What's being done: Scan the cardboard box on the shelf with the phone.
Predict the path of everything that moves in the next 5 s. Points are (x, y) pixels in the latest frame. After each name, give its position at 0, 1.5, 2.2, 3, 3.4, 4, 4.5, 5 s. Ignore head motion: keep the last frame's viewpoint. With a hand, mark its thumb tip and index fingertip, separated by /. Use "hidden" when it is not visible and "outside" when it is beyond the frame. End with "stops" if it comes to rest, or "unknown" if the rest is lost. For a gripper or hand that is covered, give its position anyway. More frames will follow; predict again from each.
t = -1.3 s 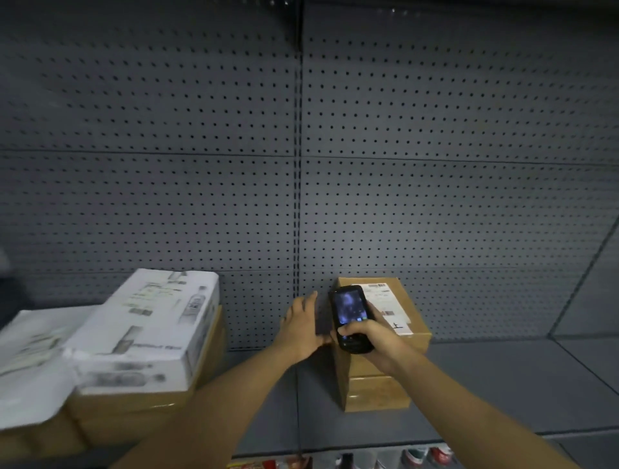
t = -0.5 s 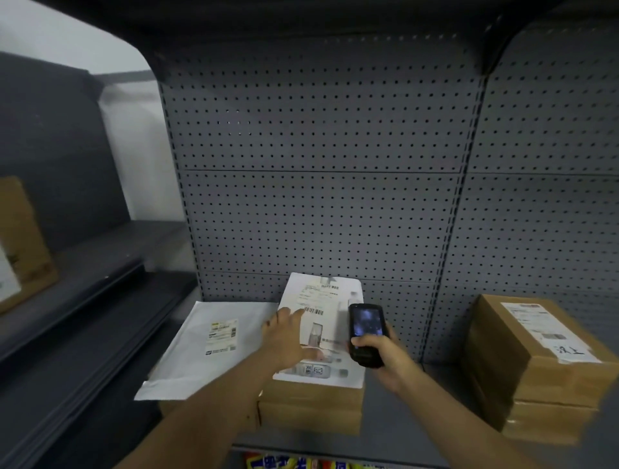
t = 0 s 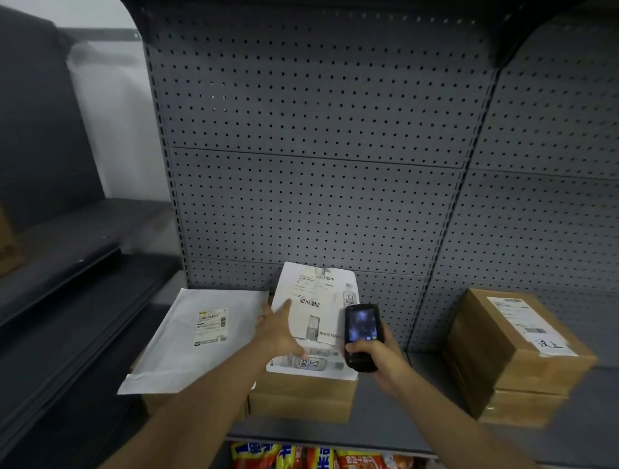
black handheld scanner phone: (363, 337) outside outside outside outside outside (514, 431) (489, 407)
white cardboard box: (314, 319) (413, 413) (411, 429) (402, 425) (403, 418) (426, 392) (442, 372) (434, 368)
left hand: (307, 357)/(287, 295) outside/(365, 440) outside/(354, 445) outside/(344, 436) outside/(346, 420) outside/(383, 389) (450, 425)/(408, 356) (439, 405)/(405, 350)
right hand: (344, 353)/(354, 323) outside outside outside outside outside/(484, 455) (501, 453)/(495, 403) (478, 422)/(474, 393)

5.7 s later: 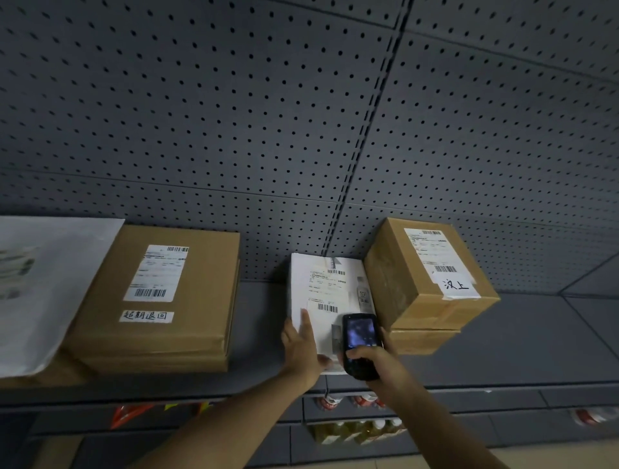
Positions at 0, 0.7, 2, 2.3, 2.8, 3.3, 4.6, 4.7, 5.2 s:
black handheld scanner phone: (362, 345) (309, 325) (245, 320) (238, 323) (250, 347) outside hidden hidden outside
white cardboard box: (329, 308) (349, 305) stops
flat brown cardboard box: (160, 290) (160, 290) (202, 291) (201, 292) (206, 299) (280, 330) outside outside (349, 449)
left hand: (329, 355)/(298, 304) (273, 345)/(259, 285) (160, 362)/(146, 285) (161, 364)/(137, 283) (170, 373)/(128, 294) (242, 457)/(165, 369) outside outside outside
right hand: (346, 359)/(352, 322) (291, 344)/(303, 306) (217, 344)/(238, 311) (206, 346)/(237, 308) (219, 373)/(237, 337) outside unknown

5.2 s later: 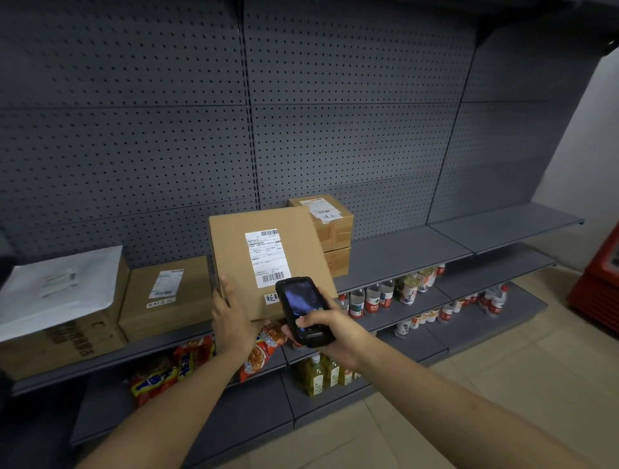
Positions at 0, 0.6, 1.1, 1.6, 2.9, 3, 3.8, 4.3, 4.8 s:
black handheld scanner phone: (305, 310) (274, 269) (278, 250) (286, 245) (218, 261) (212, 268) (193, 281) (192, 287) (190, 286)
flat brown cardboard box: (270, 262) (252, 250) (266, 245) (266, 242) (274, 243) stops
left hand: (270, 318)/(219, 275) (252, 281)/(209, 257) (262, 266)/(227, 244) (269, 260)/(234, 239) (187, 301)/(178, 291) (176, 309)/(166, 292) (164, 314)/(169, 300) (169, 323)/(143, 291) (171, 326)/(143, 292)
right hand: (296, 330)/(293, 293) (263, 281)/(265, 262) (268, 260)/(271, 244) (278, 255)/(279, 241) (209, 269)/(217, 254) (203, 275)/(213, 257) (182, 290)/(187, 277) (182, 297)/(187, 283) (185, 299)/(180, 287)

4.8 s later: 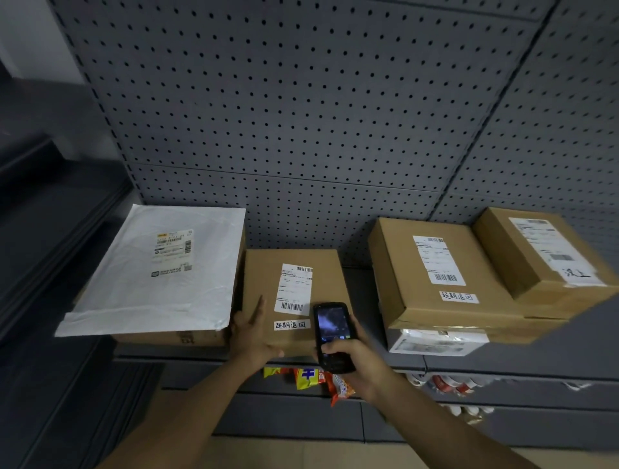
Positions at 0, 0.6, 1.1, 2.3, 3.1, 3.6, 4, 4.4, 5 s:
black handheld scanner phone: (335, 337) (405, 454) outside outside outside outside (538, 436) (571, 335) (537, 307)
flat brown cardboard box: (294, 298) (331, 340) (376, 345) (359, 323) (345, 305) (380, 264) (423, 251) (464, 237) (448, 242)
left hand: (284, 352)/(260, 291) (318, 416)/(287, 354) outside/(316, 408) (326, 461)/(296, 392) (314, 446)/(283, 374) (378, 405)/(325, 318) (427, 351)/(385, 271) (487, 303)/(449, 239) (477, 293)/(440, 239)
right hand: (323, 356)/(320, 332) outside/(377, 417) outside outside outside outside outside/(517, 378) (558, 363)/(548, 297) (526, 326)/(521, 279)

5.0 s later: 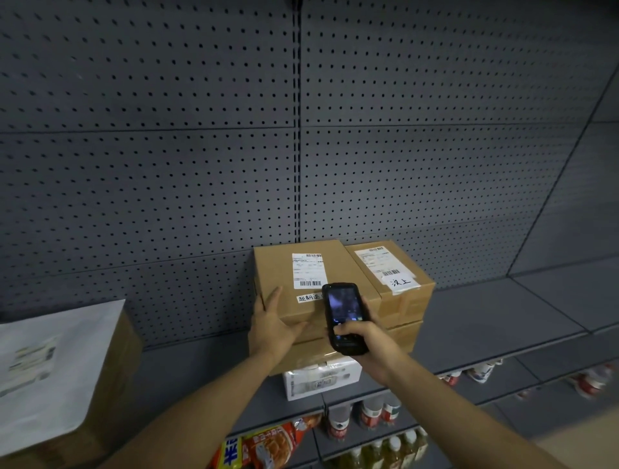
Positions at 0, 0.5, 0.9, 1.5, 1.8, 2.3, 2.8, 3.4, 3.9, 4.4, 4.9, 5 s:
black handheld scanner phone: (346, 318) (342, 315) (265, 309) (59, 372) (19, 395) (15, 415) outside outside outside outside outside outside
white padded mailer: (44, 372) (44, 372) (44, 372) (44, 372) (32, 379) (23, 389) (15, 380) (47, 387) (85, 443) outside (127, 466) (129, 465)
left hand: (311, 320)/(278, 284) (307, 321)/(266, 281) (248, 326)/(212, 282) (2, 393)/outside outside outside outside outside outside outside outside/(72, 459) outside/(77, 451)
right hand: (333, 336)/(339, 299) (327, 330)/(337, 296) (248, 329)/(259, 291) (24, 398)/(60, 350) outside/(33, 365) outside/(33, 384) outside outside outside outside outside outside

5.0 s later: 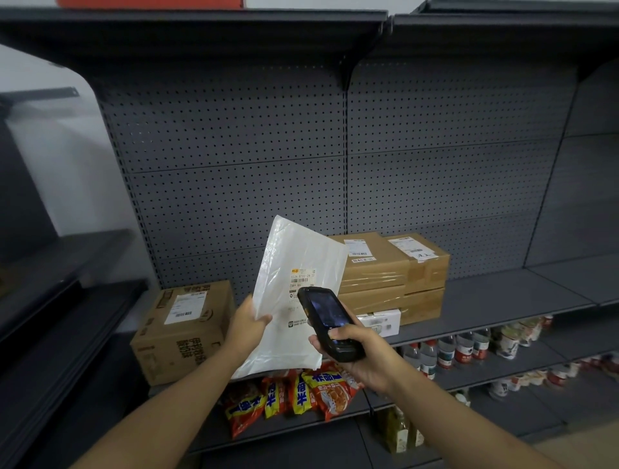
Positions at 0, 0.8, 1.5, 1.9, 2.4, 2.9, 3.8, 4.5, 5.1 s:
black handheld scanner phone: (331, 323) (339, 315) (370, 265) (375, 245) (376, 247) (376, 243) (250, 272) (199, 307) (195, 309)
white padded mailer: (294, 295) (296, 288) (324, 240) (333, 229) (343, 233) (348, 230) (242, 225) stops
brown carton with black print: (184, 327) (184, 327) (184, 327) (184, 327) (184, 327) (184, 327) (184, 327) (184, 327) (211, 339)
left hand: (270, 316)/(266, 296) (271, 308)/(269, 290) (318, 256)/(311, 247) (337, 247)/(325, 242) (345, 254)/(322, 256) (341, 251)/(321, 257) (225, 283)/(212, 281) (173, 340)/(157, 311) (168, 352)/(147, 310)
right hand: (326, 341)/(316, 309) (334, 330)/(323, 306) (357, 275)/(362, 253) (362, 249)/(375, 233) (363, 251)/(377, 238) (365, 249)/(375, 234) (242, 282)/(248, 261) (184, 315)/(202, 297) (181, 321)/(198, 297)

